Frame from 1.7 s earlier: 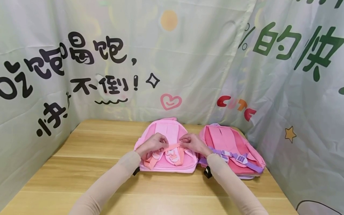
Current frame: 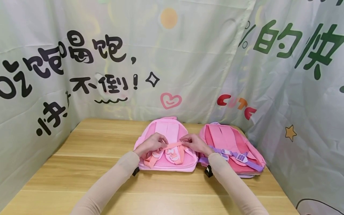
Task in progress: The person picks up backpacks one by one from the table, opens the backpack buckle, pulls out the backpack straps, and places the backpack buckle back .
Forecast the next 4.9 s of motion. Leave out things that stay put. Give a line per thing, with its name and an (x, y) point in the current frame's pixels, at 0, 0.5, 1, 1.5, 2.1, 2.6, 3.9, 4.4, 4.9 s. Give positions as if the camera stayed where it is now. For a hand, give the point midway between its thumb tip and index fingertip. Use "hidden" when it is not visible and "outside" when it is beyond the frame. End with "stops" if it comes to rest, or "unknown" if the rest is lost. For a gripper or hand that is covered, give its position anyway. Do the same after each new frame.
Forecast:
light pink backpack with peach straps: (166, 145) (166, 144) (166, 145) (166, 145) (166, 145) (162, 145) (149, 144) (142, 144) (135, 144)
left hand: (170, 146) (170, 144) (165, 139) (154, 141) (147, 148) (142, 150) (128, 149) (121, 149) (112, 149)
right hand: (184, 142) (184, 140) (187, 141) (193, 148) (196, 153) (191, 153) (178, 153) (172, 153) (164, 152)

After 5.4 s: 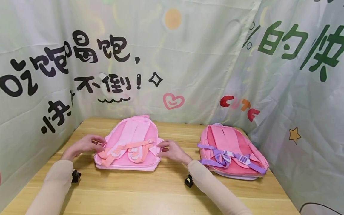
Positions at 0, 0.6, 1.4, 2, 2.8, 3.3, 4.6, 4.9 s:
light pink backpack with peach straps: (131, 143) (121, 143) (109, 143) (101, 142) stops
left hand: (107, 147) (97, 147) (83, 145) (72, 145) (80, 136) (100, 132) (162, 135) (172, 140)
right hand: (159, 152) (149, 152) (137, 151) (128, 150) (135, 144) (150, 144) (201, 142) (211, 142)

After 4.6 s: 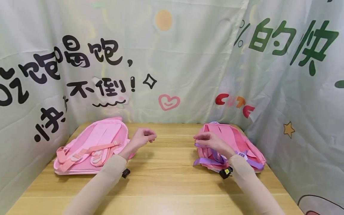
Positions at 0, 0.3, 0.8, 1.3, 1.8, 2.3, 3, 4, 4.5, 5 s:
pink backpack with purple straps: (230, 148) (230, 148) (230, 148) (230, 148) (229, 149) (224, 149) (218, 149) (201, 148) (192, 148) (191, 148)
left hand: (159, 136) (168, 141) (185, 148) (199, 154) (207, 156) (204, 156) (198, 156) (179, 157) (169, 157) (168, 157)
right hand: (198, 141) (207, 141) (230, 143) (250, 148) (254, 148) (251, 151) (246, 154) (227, 152) (219, 151) (218, 151)

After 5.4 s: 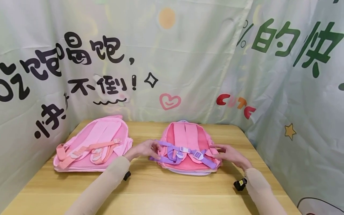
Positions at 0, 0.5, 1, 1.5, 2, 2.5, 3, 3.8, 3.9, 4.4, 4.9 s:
pink backpack with purple straps: (188, 148) (182, 147) (176, 147) (171, 147) (168, 147) stops
left hand: (163, 156) (156, 156) (150, 156) (145, 156) (141, 156) (140, 154) (143, 140) (160, 143) (163, 145) (167, 150) (168, 151)
right hand: (214, 152) (208, 151) (202, 150) (198, 150) (195, 150) (195, 150) (193, 144) (175, 148) (174, 149) (170, 152) (170, 152)

